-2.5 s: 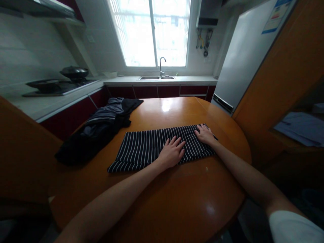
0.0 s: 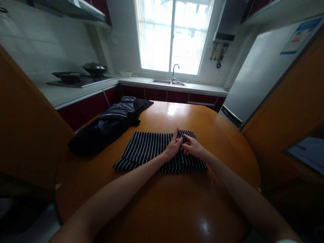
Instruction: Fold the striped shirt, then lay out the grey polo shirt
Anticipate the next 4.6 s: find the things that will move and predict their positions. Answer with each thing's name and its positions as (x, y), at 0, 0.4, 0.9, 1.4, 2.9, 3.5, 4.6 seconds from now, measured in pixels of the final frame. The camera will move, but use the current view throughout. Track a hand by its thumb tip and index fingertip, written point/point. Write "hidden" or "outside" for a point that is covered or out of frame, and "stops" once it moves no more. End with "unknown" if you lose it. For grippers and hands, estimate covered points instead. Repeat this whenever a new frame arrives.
black and white striped shirt: (159, 151) (162, 150) (169, 148) (152, 150) (150, 153) stops
left hand: (182, 138)/(180, 129) (185, 145)/(186, 134) (175, 130)/(175, 118) (143, 142)/(144, 131) (138, 139)/(140, 131) (149, 144)/(150, 137) (142, 141)/(141, 134)
right hand: (181, 146)/(181, 134) (202, 136)/(197, 134) (195, 133)/(189, 128) (165, 169)/(163, 148) (170, 169)/(159, 157) (157, 150)/(155, 140) (156, 175)/(156, 158)

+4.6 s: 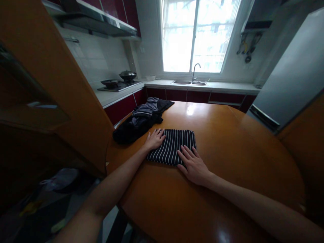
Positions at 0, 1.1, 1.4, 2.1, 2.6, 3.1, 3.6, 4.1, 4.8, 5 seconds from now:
black and white striped shirt: (172, 146) (170, 147) (172, 147) (172, 147) (172, 147) (172, 147) (172, 147) (172, 147) (172, 147) (182, 145)
left hand: (165, 136)/(164, 130) (158, 134)/(159, 131) (159, 159)/(160, 154) (174, 144)/(175, 137) (171, 143)/(174, 137) (171, 143)/(173, 137) (158, 133)/(157, 129) (154, 138)/(153, 138) (157, 142)/(153, 144) (165, 142)/(160, 144)
right hand: (177, 167)/(177, 152) (184, 152)/(184, 143) (184, 152)/(184, 143) (182, 157)/(180, 149) (172, 141)/(175, 133) (181, 138)/(185, 131) (175, 166)/(168, 159) (194, 142)/(194, 145) (196, 146)/(196, 149) (203, 144)/(205, 147)

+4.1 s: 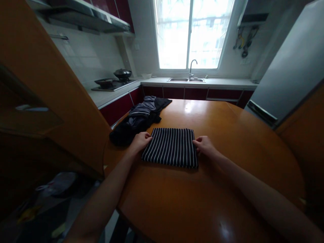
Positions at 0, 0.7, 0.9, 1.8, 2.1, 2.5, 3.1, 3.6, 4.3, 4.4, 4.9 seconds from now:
black and white striped shirt: (171, 146) (172, 147) (182, 144) (252, 129) (247, 128) (252, 131) stops
left hand: (152, 138)/(152, 138) (156, 142)/(152, 144) (164, 142)/(159, 144) (231, 128)/(229, 127) (232, 127)/(230, 125) (222, 120)/(221, 126) (195, 127)/(192, 133) (198, 132)/(196, 139) (199, 136)/(198, 142) stops
right hand: (193, 141)/(194, 144) (196, 144)/(196, 148) (203, 142)/(204, 145) unknown

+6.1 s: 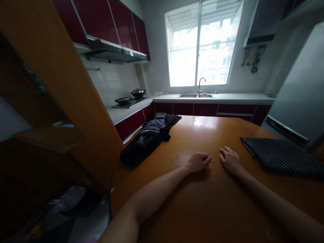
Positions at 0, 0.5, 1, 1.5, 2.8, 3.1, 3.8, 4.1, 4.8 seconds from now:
grey polo shirt: (154, 124) (154, 124) (156, 124) (155, 124) (165, 134) (173, 140) (167, 138) stops
left hand: (210, 159)/(209, 163) (168, 132)/(170, 132) (157, 133)/(153, 127) (156, 129)/(155, 130) (192, 140)/(192, 144) (208, 150)/(205, 155) (144, 125)/(146, 128) (145, 134)/(143, 131) (153, 136)/(151, 129)
right hand: (220, 154)/(220, 150) (214, 153)/(213, 149) (214, 153)/(213, 149) (214, 153)/(213, 149) (214, 153)/(213, 149) (213, 153)/(212, 149) (215, 150)/(212, 147) (196, 157)/(194, 154) (165, 158)/(171, 152)

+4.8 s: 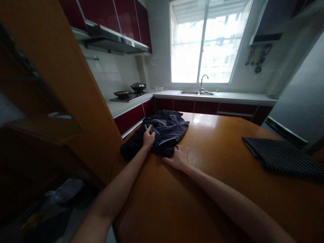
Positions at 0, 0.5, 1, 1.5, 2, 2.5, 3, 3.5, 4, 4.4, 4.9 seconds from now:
grey polo shirt: (166, 132) (167, 130) (199, 139) (191, 156) (192, 158) (196, 153) (193, 155) (193, 156) (203, 156) (202, 155) (205, 164)
left hand: (154, 131)/(152, 124) (159, 133)/(156, 125) (177, 145)/(180, 135) (167, 142)/(169, 142) (220, 146)/(219, 141) (197, 114)/(198, 114) (183, 140)/(181, 138) (175, 140)/(174, 140) (173, 142)/(174, 137) (191, 177)/(198, 177) (183, 194)/(190, 194)
right hand: (167, 154)/(172, 148) (181, 140)/(179, 145) unknown

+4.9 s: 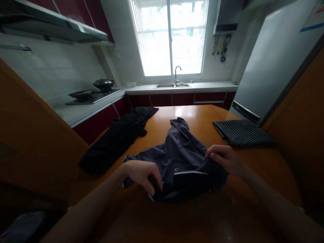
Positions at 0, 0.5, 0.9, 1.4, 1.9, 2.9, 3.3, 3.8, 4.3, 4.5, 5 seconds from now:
grey polo shirt: (177, 159) (181, 170) (183, 169) (185, 176) (183, 171) (183, 165) (182, 147) (182, 145) (182, 145) (181, 146) (184, 146)
left hand: (153, 199)/(163, 195) (160, 149)/(161, 147) (152, 148)/(156, 148) (157, 159)/(156, 163) (169, 155)/(173, 151) (168, 128)/(167, 127) (161, 109)/(159, 103) (143, 166)/(150, 158) (131, 161)/(136, 160) (143, 174)/(154, 165) (155, 172)/(162, 171)
right hand: (211, 156)/(207, 159) (203, 152)/(200, 147) (221, 141)/(218, 143) (211, 157)/(212, 162) (181, 140)/(180, 137) (200, 127)/(200, 124) (198, 110)/(200, 103) (234, 145)/(230, 144) (232, 161)/(226, 150) (232, 159)/(224, 154) (242, 147)/(240, 149)

